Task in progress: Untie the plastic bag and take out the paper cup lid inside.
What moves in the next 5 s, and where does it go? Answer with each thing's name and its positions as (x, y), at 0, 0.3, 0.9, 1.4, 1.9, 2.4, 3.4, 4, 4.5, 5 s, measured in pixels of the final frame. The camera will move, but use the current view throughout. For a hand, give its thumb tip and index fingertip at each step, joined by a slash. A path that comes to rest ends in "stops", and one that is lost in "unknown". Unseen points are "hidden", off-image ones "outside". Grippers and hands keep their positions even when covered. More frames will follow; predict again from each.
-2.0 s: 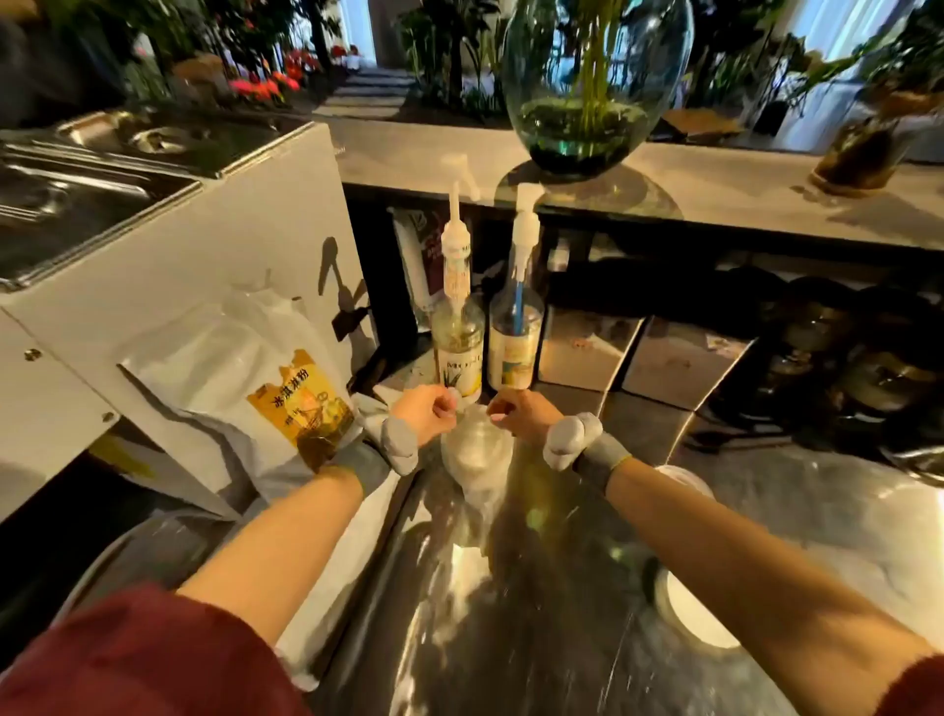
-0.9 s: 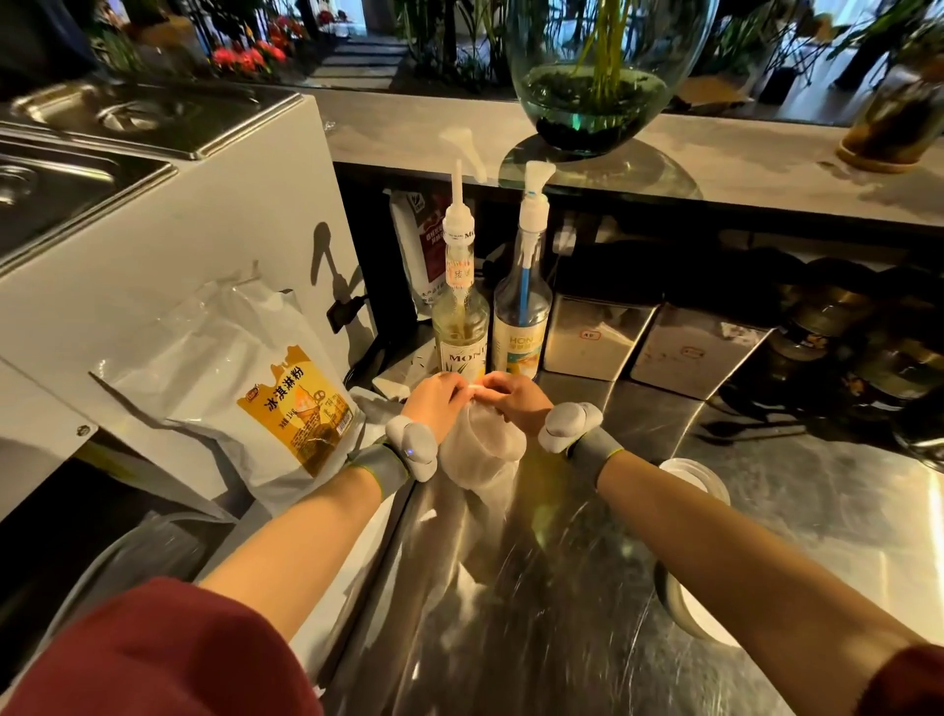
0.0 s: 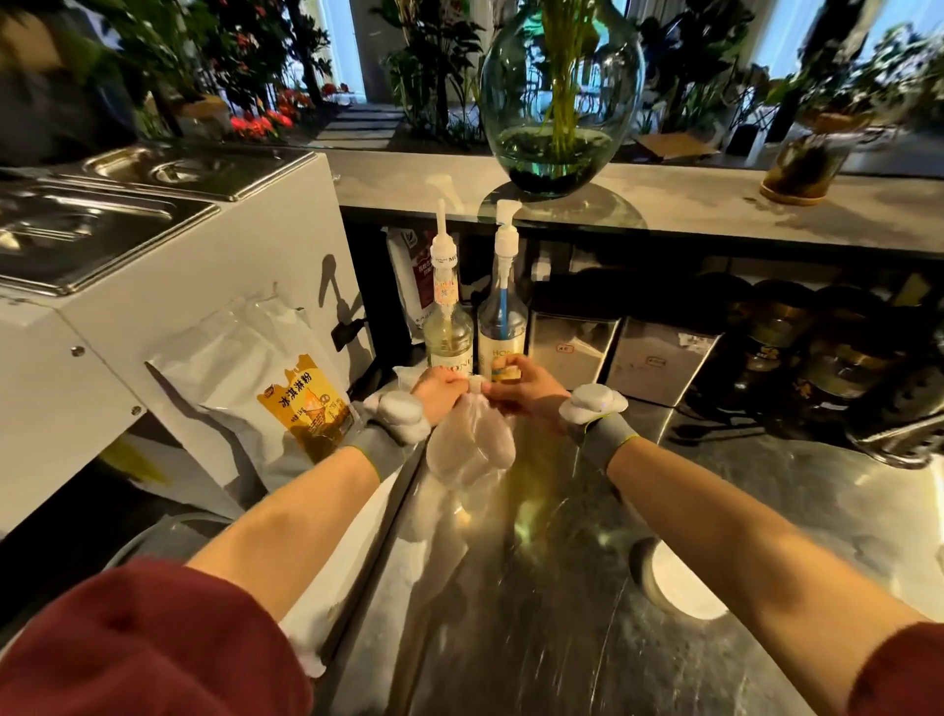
clear plastic bag: (470, 441) (477, 446) (483, 451) (485, 454) (487, 414) (483, 458) (552, 430) (552, 468) (574, 477) (561, 437)
stack of white cup lids: (472, 446) (477, 449) (484, 457) (487, 460) (482, 433) (478, 479) (558, 437) (561, 461) (578, 465) (566, 454)
left hand: (459, 384)/(464, 395) (475, 387)/(474, 399) (465, 391)/(456, 404) (460, 391)/(454, 406) (461, 380)/(467, 389) (467, 399)/(479, 395) (458, 393)/(462, 399) (527, 437)/(506, 402) (532, 427)/(526, 382) (488, 363)/(497, 376)
right hand: (480, 388)/(490, 376) (468, 392)/(479, 389) (484, 400)/(494, 402) (489, 389)/(487, 386) (547, 354)/(536, 359) (501, 402)/(506, 410) (539, 400)/(545, 399) (550, 403)/(548, 399) (553, 404)/(547, 398) (559, 424)/(553, 396)

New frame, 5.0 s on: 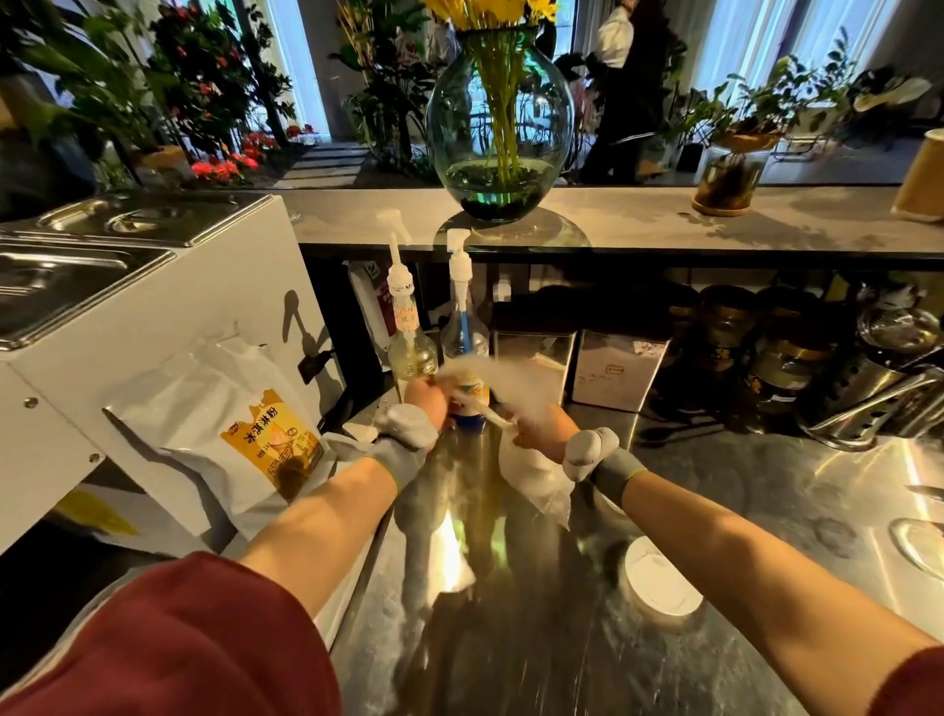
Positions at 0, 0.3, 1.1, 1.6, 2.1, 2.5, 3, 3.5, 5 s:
clear plastic bag: (527, 450) (538, 464) (524, 478) (507, 456) (496, 456) (498, 474) (494, 444) (455, 438) (492, 418)
stack of white cup lids: (533, 466) (552, 476) (524, 487) (511, 468) (501, 468) (496, 495) (487, 491) (449, 470) (501, 422)
left hand: (450, 384)/(460, 396) (404, 388)/(409, 391) (497, 425)/(484, 398) (497, 424)/(486, 398) (496, 399)/(487, 411) (500, 424)/(498, 428) (466, 415)/(466, 414) (473, 360)/(472, 395) (477, 373)/(488, 391)
right hand: (524, 438)/(517, 411) (541, 441)/(522, 432) (527, 403)/(513, 422) (512, 396)/(510, 386) (517, 386)/(520, 393) (520, 396)/(517, 389) (553, 407)/(523, 377) (480, 488)/(470, 445) (523, 430)/(529, 416)

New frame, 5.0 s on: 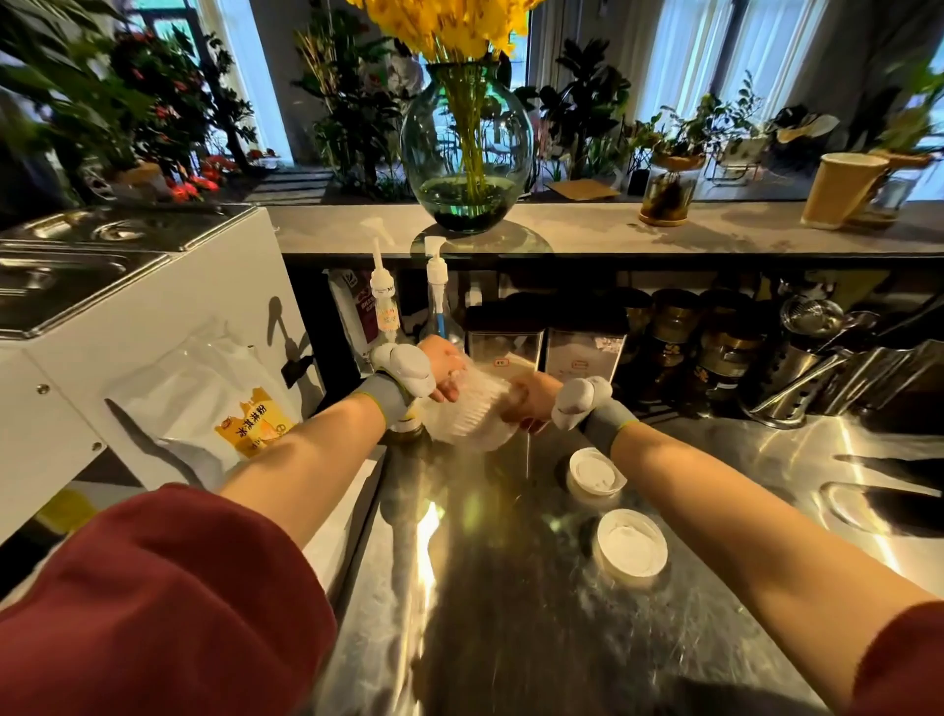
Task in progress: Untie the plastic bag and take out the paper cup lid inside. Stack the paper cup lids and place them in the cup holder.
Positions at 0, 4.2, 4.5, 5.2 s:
clear plastic bag: (472, 404) (413, 522) stops
stack of white cup lids: (481, 407) (503, 447) (505, 442) (402, 442)
right hand: (501, 414)/(506, 404) (503, 427)/(508, 443) (506, 409)/(515, 430) (396, 421)/(405, 428)

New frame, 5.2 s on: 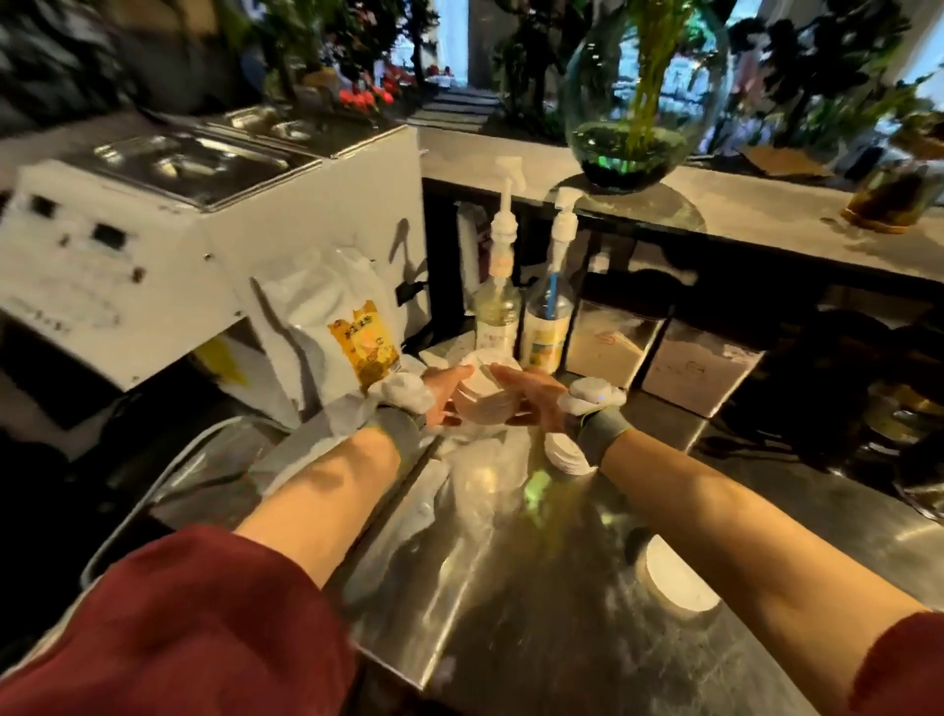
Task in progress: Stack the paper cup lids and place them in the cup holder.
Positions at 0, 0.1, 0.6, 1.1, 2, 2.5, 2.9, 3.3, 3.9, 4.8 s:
stack of white cup lids: (487, 387) (448, 397) (189, 480) outside outside hidden hidden outside outside outside
left hand: (474, 367)/(489, 390) (434, 379)/(443, 398) (169, 462)/(183, 462) outside outside unknown
right hand: (486, 365)/(494, 375) (448, 376)/(452, 387) (188, 453)/(209, 450) outside outside unknown

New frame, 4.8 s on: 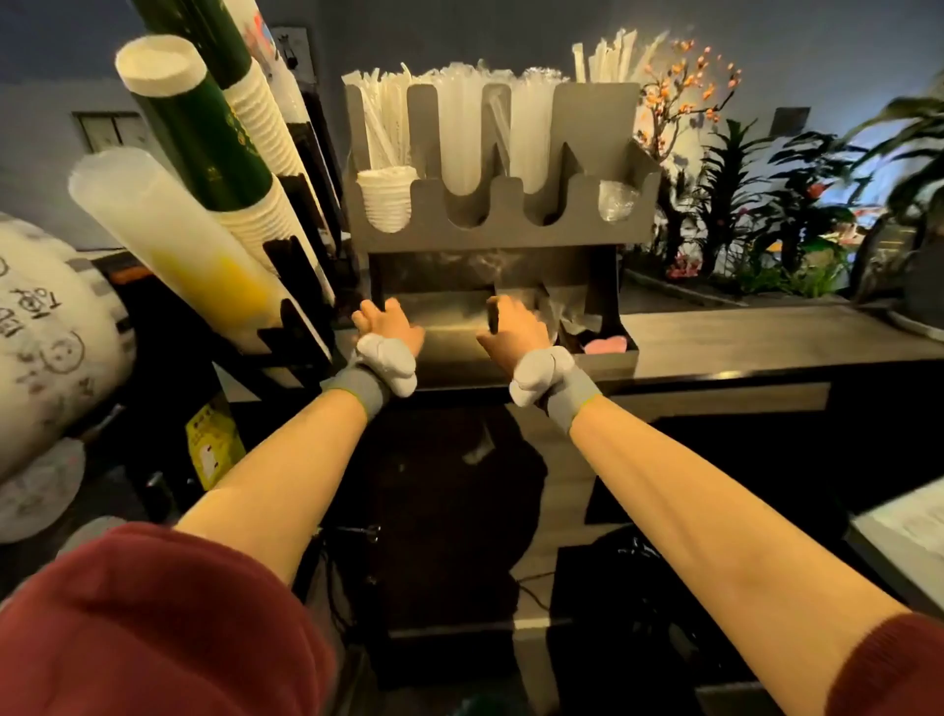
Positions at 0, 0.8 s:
left hand: (413, 328)/(389, 310) (634, 712)/outside
right hand: (480, 332)/(489, 306) outside

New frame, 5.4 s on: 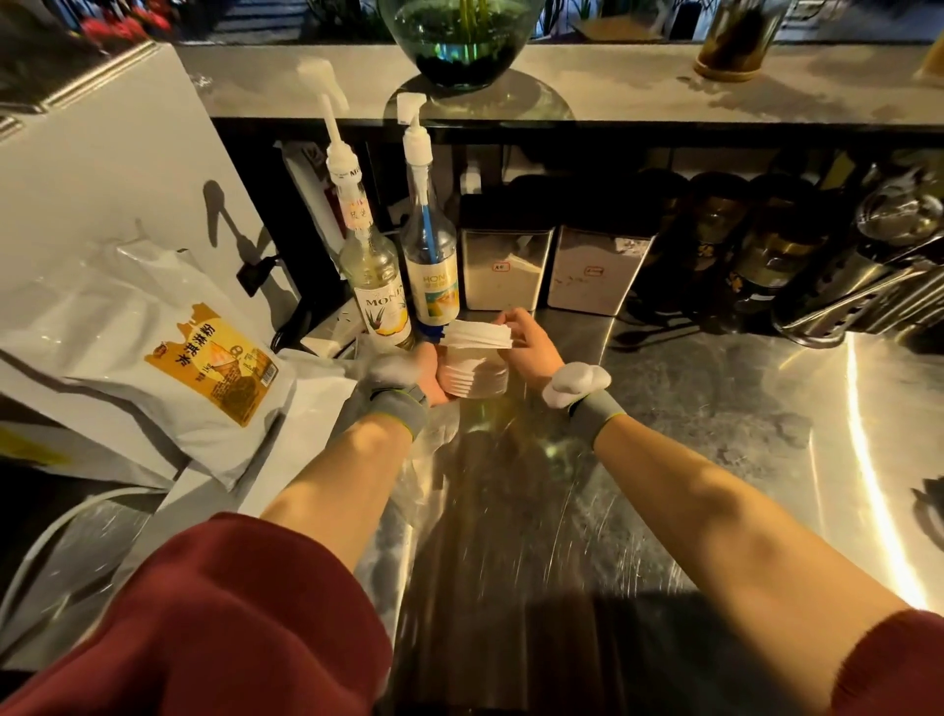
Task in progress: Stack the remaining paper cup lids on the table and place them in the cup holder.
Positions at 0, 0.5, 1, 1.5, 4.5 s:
stack of white cup lids: (474, 373) (463, 376) (395, 411) (99, 650) hidden
short stack of white cup lids: (476, 335) (465, 342) (390, 380) (79, 608) hidden
left hand: (452, 356)/(422, 368) (449, 304)/(482, 335) (379, 374)/(382, 387) (42, 619)/(112, 618) unknown
right hand: (503, 354)/(492, 332) (479, 324)/(470, 331) (405, 368)/(401, 375) (92, 577)/(81, 602) unknown

